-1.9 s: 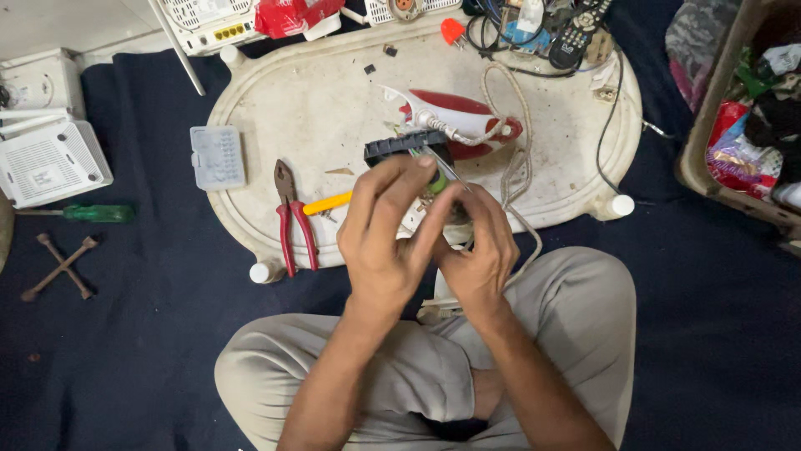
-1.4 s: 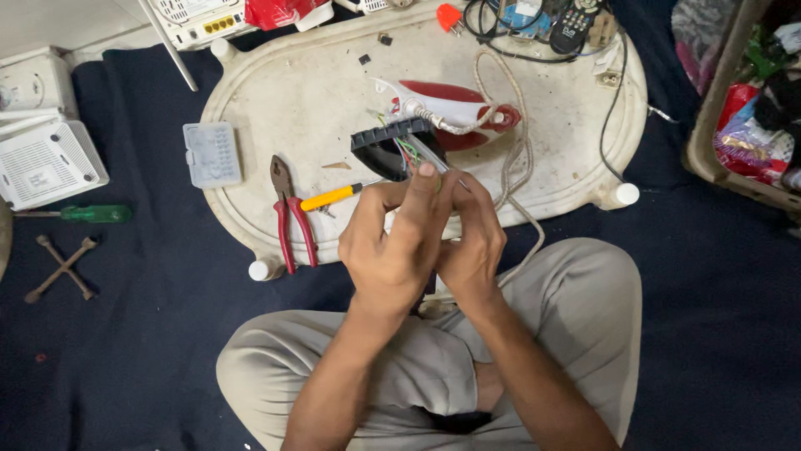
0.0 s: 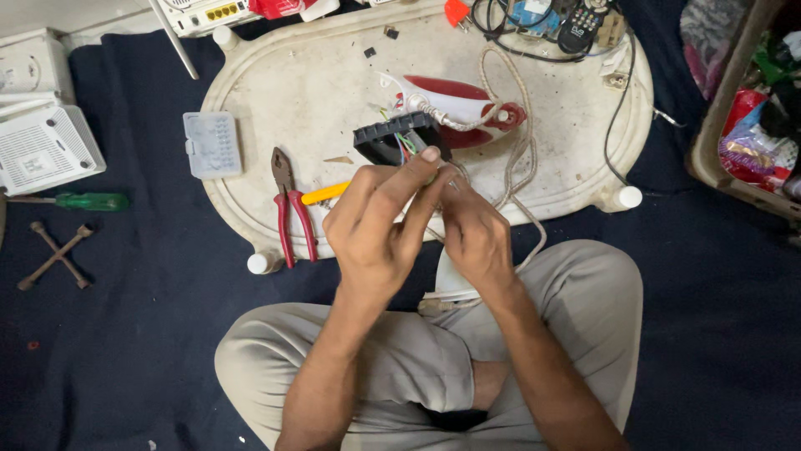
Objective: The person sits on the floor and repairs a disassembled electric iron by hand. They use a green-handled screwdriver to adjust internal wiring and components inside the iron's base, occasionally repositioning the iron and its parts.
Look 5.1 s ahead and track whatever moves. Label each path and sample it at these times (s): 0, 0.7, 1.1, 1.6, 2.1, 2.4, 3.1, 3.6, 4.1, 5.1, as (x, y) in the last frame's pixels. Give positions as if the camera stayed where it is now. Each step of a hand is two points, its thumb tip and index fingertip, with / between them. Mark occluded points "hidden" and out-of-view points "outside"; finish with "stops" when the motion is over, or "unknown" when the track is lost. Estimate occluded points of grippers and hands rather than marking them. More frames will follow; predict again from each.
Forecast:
green-handled precision screwdriver: (423, 182) (420, 172) (424, 174) (413, 154) (432, 160) (425, 154) (425, 170) (426, 171) (409, 173) (418, 179)
iron base with exposed wiring and black rear piece: (411, 150) (417, 148) (414, 148) (421, 165) (408, 152) (421, 166) (409, 171) (403, 151) (409, 156) (400, 147)
left hand: (440, 175)/(422, 155) (441, 166)/(409, 147) (434, 181)/(415, 151) (430, 164)/(407, 128) (441, 171)/(413, 163) (434, 173)/(418, 158) (444, 176)/(418, 137) (436, 183)/(424, 152) (431, 176)/(403, 147) (436, 182)/(422, 160)

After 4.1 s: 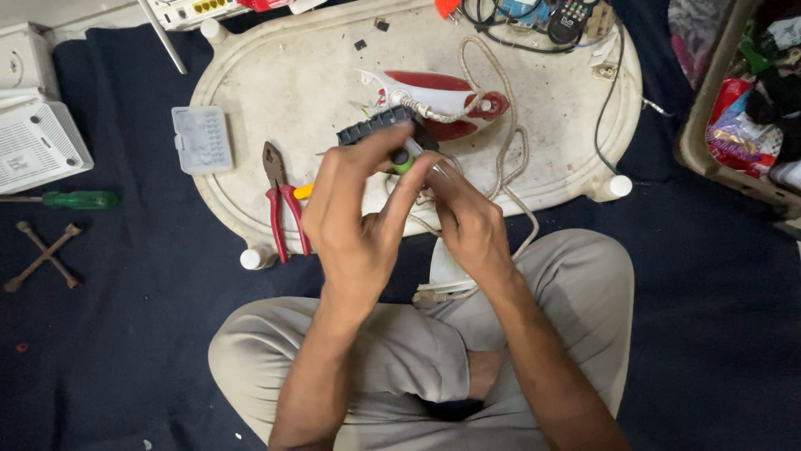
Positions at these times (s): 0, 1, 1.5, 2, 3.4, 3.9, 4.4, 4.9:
green-handled precision screwdriver: (403, 164) (413, 170) (412, 172) (408, 160) (374, 173) (356, 188) (375, 216) (383, 195)
iron base with exposed wiring and black rear piece: (403, 148) (394, 140) (402, 147) (410, 173) (417, 161) (422, 162) (467, 143) (470, 147)
red and white iron housing with cord: (438, 99) (438, 99) (438, 99) (438, 99) (438, 99) (438, 99) (519, 91) (537, 92)
left hand: (426, 167)/(396, 137) (431, 173)/(416, 151) (427, 181)/(418, 155) (426, 165)/(402, 138) (384, 170)/(359, 143) (321, 166)/(331, 165) (375, 185)/(377, 185) (395, 199)/(380, 200)
right hand: (444, 197)/(433, 166) (443, 197)/(429, 173) (446, 194)/(435, 168) (450, 198)/(438, 170) (455, 194)/(438, 166) (457, 181)/(465, 145) (501, 168)/(531, 135) (496, 172)/(527, 142)

